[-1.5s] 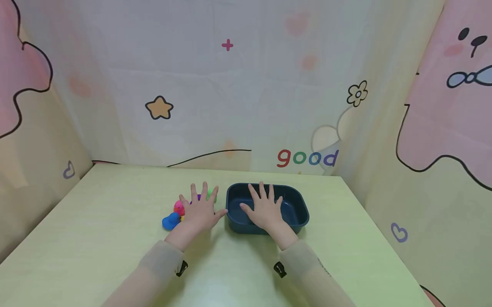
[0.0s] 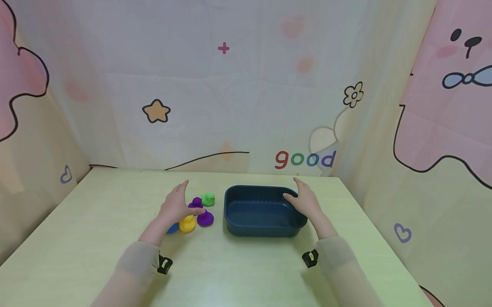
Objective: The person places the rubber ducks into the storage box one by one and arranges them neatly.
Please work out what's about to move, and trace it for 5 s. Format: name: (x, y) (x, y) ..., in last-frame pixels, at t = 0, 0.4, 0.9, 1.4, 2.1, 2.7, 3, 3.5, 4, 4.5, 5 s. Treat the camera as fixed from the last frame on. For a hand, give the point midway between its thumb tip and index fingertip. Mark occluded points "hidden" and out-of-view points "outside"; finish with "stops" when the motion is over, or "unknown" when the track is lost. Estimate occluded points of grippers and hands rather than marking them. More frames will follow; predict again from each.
blue rubber duck: (173, 228) (173, 228) (173, 228) (173, 228) (173, 228) (169, 226) (169, 225) (169, 223) (162, 216) stops
right hand: (290, 184) (300, 189) (301, 198) (298, 200) (291, 202) stops

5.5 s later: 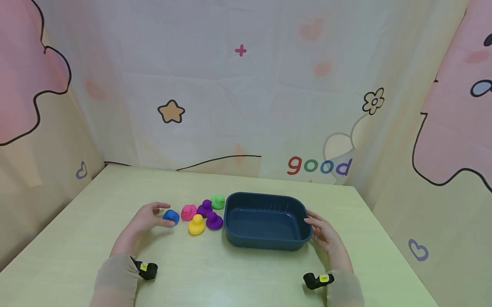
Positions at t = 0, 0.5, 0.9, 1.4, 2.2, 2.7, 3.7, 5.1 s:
blue rubber duck: (171, 217) (170, 218) (171, 217) (171, 216) (170, 205) (181, 200) (232, 188) (287, 212)
left hand: (181, 211) (181, 213) (182, 213) (181, 211) (182, 202) (192, 198) (239, 187) (290, 211)

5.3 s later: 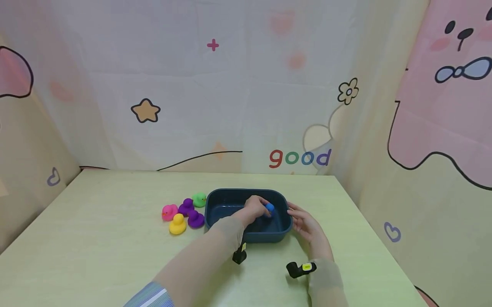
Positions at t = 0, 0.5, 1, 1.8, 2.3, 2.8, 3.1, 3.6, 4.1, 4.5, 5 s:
pink rubber duck: (170, 212) (170, 212) (170, 212) (170, 212) (170, 212) (170, 212) (170, 212) (169, 211) (169, 211) (166, 207) (164, 201)
left hand: (272, 207) (271, 210) (268, 208) (229, 193) (194, 191) (180, 199) (178, 205) (179, 207) (180, 208) (178, 203) (174, 197)

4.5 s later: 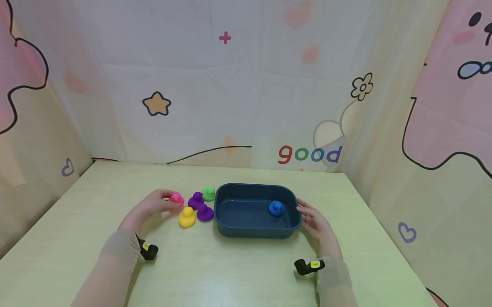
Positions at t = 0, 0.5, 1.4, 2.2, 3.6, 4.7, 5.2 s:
pink rubber duck: (176, 200) (173, 194) (194, 183) (244, 186) (263, 207) stops
left hand: (187, 197) (183, 191) (203, 180) (249, 184) (267, 204) (264, 199) (242, 188)

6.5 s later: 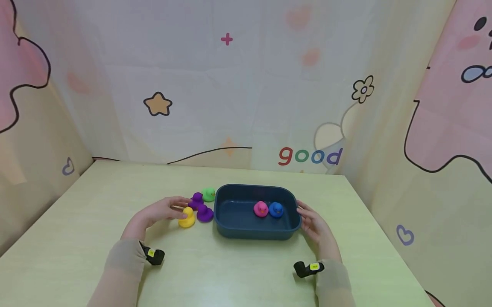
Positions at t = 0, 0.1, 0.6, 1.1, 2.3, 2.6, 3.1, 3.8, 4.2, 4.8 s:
yellow rubber duck: (187, 218) (187, 218) (187, 218) (185, 216) (175, 207) (176, 209) stops
left hand: (197, 205) (198, 206) (200, 208) (197, 207) (182, 200) (183, 203) (183, 204) (180, 201) (183, 202) (186, 205)

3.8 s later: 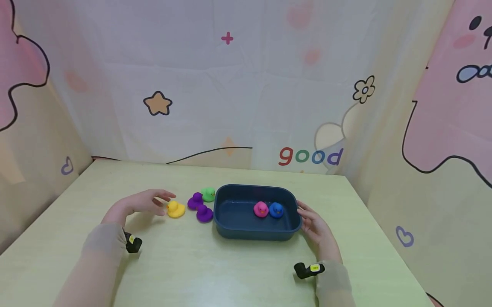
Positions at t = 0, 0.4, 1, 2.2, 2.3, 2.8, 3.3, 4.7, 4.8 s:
yellow rubber duck: (175, 210) (175, 210) (178, 210) (171, 197) (170, 194) (175, 187) (195, 181) (246, 200) (246, 202)
left hand: (180, 201) (182, 202) (186, 205) (183, 195) (183, 192) (184, 185) (205, 180) (251, 198) (251, 200)

